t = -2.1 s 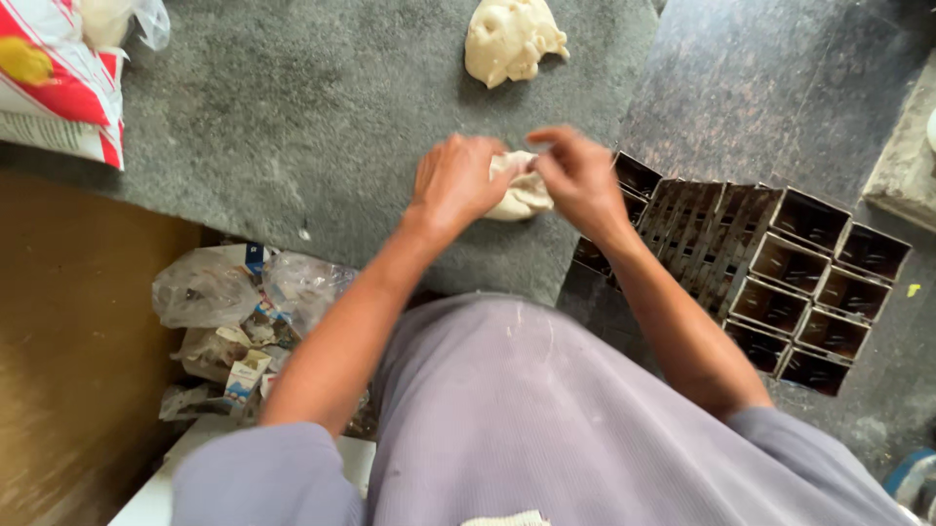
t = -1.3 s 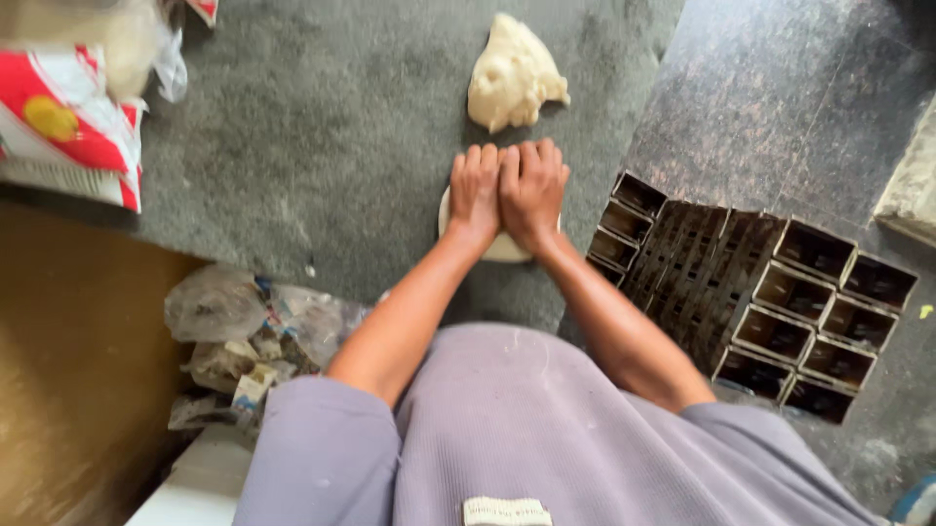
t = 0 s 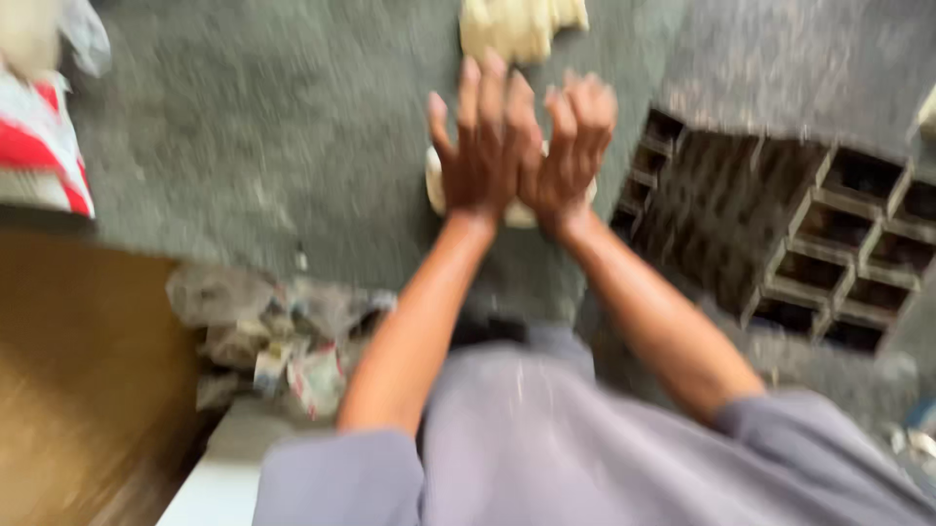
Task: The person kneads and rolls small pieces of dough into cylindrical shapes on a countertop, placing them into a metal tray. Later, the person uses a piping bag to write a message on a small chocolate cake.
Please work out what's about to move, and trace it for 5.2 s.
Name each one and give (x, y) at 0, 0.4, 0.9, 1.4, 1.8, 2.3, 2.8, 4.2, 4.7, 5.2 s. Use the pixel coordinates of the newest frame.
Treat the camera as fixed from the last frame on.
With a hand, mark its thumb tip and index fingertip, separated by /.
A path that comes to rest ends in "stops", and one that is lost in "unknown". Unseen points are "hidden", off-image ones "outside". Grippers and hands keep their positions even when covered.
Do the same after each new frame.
piece of pale dough: (510, 184) (501, 182) (508, 121) (513, 156) (507, 176) (496, 159) (484, 123) (785, 342) (772, 306) (772, 306)
left hand: (530, 97)/(515, 62) (523, 147)/(503, 102) (515, 104)/(508, 49) (515, 137)/(498, 104) (522, 192)/(509, 148) (527, 194)/(512, 147) (524, 71)/(486, 8) (836, 398)/(834, 358) (814, 344)/(814, 305) (766, 302)/(759, 264)
right hand: (531, 114)/(547, 80) (524, 158)/(550, 111) (512, 123)/(549, 61) (531, 134)/(544, 103) (528, 187)/(549, 135) (532, 185)/(554, 128) (539, 76)/(577, 13) (903, 413)/(922, 400) (846, 338)/(890, 342) (803, 292)/(825, 290)

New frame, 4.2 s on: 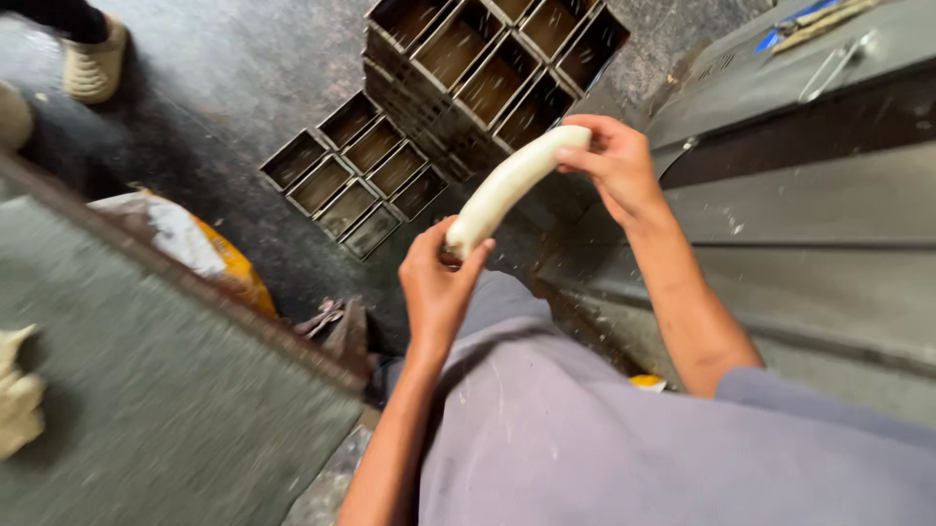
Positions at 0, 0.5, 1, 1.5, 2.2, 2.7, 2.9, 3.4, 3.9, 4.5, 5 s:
piece of pale dough: (507, 180) (527, 122) stops
piece of pale dough: (15, 392) (15, 392) (15, 392) (15, 392) outside outside (11, 349) (197, 392) outside outside outside
left hand: (489, 240)/(456, 217) (548, 130)/(510, 113) (456, 184)/(419, 173) (199, 388)/(163, 384) outside outside outside (110, 418)/(105, 397) outside outside outside
right hand: (562, 156)/(565, 125) (564, 88)/(582, 51) (496, 114)/(504, 91) (324, 319)/(319, 291) (132, 376)/(138, 326) (47, 381)/(57, 318) (83, 384)/(94, 326) (150, 350)/(152, 357) (59, 446)/(76, 444) outside outside

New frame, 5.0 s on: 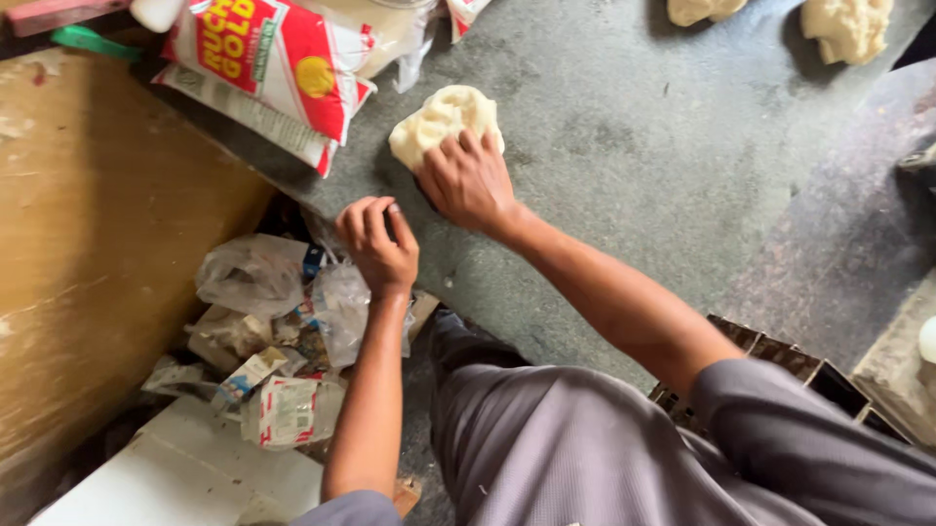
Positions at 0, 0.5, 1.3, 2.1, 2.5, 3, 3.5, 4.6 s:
piece of pale dough: (446, 129) (731, 130) (609, 267) (600, 292) (632, 299) (632, 292) (650, 269) (675, 270)
left hand: (395, 205)/(392, 201) (395, 210)/(391, 205) (419, 209)/(420, 206) (620, 286)/(644, 251) (637, 263)/(638, 224) (579, 261)/(560, 239) (633, 317)/(647, 270) (689, 237)/(680, 233)
right hand: (431, 173)/(442, 160) (755, 141)/(741, 127) (607, 245)/(618, 246) (616, 289)/(656, 253) (712, 276)/(706, 256) (700, 314)/(708, 314) (654, 300)/(674, 268) (704, 284)/(701, 275)

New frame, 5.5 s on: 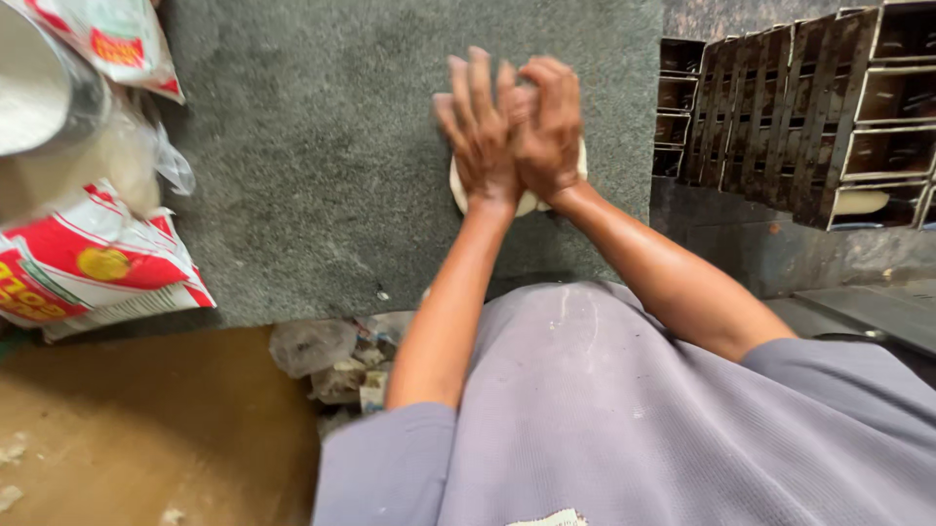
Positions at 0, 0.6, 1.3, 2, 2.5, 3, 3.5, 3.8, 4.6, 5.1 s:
piece of pale dough: (516, 172) (521, 194) (548, 161) (520, 169) (510, 125) (521, 137) (524, 128) (525, 134) (690, 190) outside
left hand: (530, 82)/(505, 56) (537, 225)/(531, 211) (543, 116)/(525, 111) (531, 162)/(520, 114) (521, 87)/(495, 39) (514, 84)/(493, 62) (528, 105)/(496, 68) (541, 120)/(506, 76) (719, 205)/(696, 168) outside
right hand: (543, 75)/(550, 49) (538, 223)/(540, 206) (618, 89)/(595, 86) (525, 171)/(546, 105) (516, 103)/(535, 30) (534, 86)/(544, 53) (540, 103)/(552, 60) (538, 119)/(550, 70) (835, 216)/(829, 183) outside

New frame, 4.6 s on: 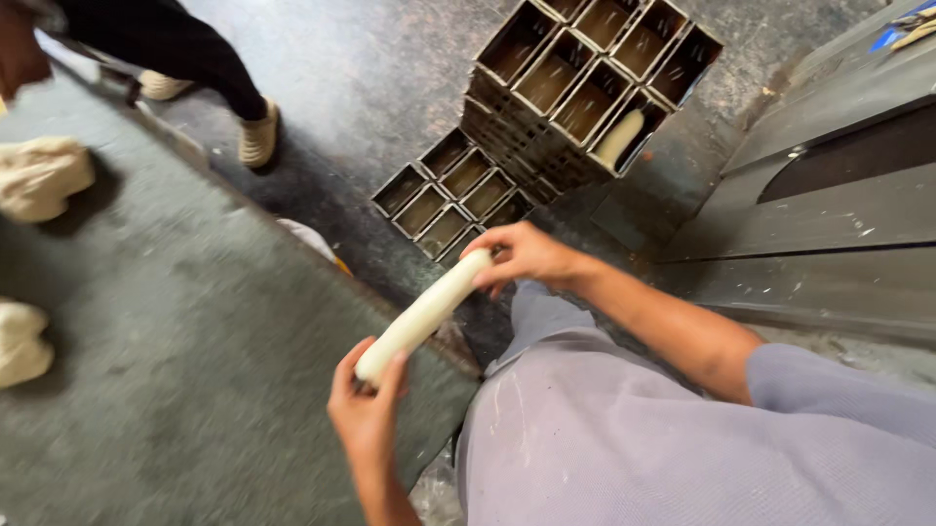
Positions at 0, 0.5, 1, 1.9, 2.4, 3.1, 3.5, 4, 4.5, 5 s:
piece of pale dough: (423, 316) (613, 85) (582, 109) stops
small chocolate cake on gold board: hidden hidden (213, 386) (213, 386) (213, 386) (202, 397) (214, 390) (309, 414) stops
left hand: (396, 352)/(371, 337) (614, 86)/(584, 76) (529, 186)/(503, 180) (275, 447)/(267, 444) (233, 469)/(214, 474) (213, 467)/(185, 476) (211, 457)/(196, 460) (274, 480)/(267, 479) (289, 481)/(276, 482) (286, 478)/(274, 480)
right hand: (477, 277)/(461, 256) (643, 53)/(649, 25) (590, 166)/(592, 153) (417, 320)/(411, 308) (301, 370)/(292, 342) (255, 321)/(229, 296) (253, 314)/(224, 302) (346, 338)/(334, 333) (347, 333)/(338, 331) (349, 331)/(342, 329)

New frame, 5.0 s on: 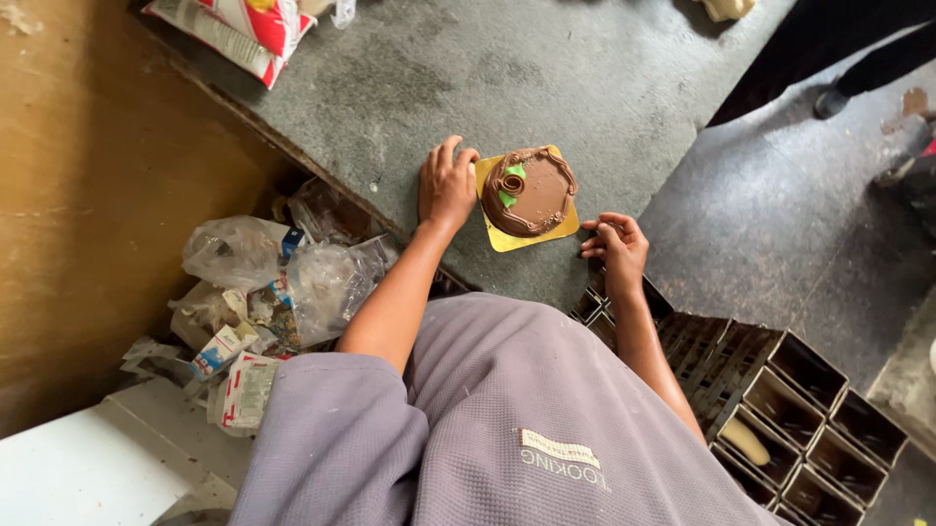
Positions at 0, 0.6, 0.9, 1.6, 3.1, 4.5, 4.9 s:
right hand: (603, 225)/(602, 218) (605, 226)/(604, 218) (605, 225)/(603, 218) (606, 224)/(603, 217) (607, 227)/(604, 221) (608, 230)/(611, 224) (619, 211)/(622, 198)

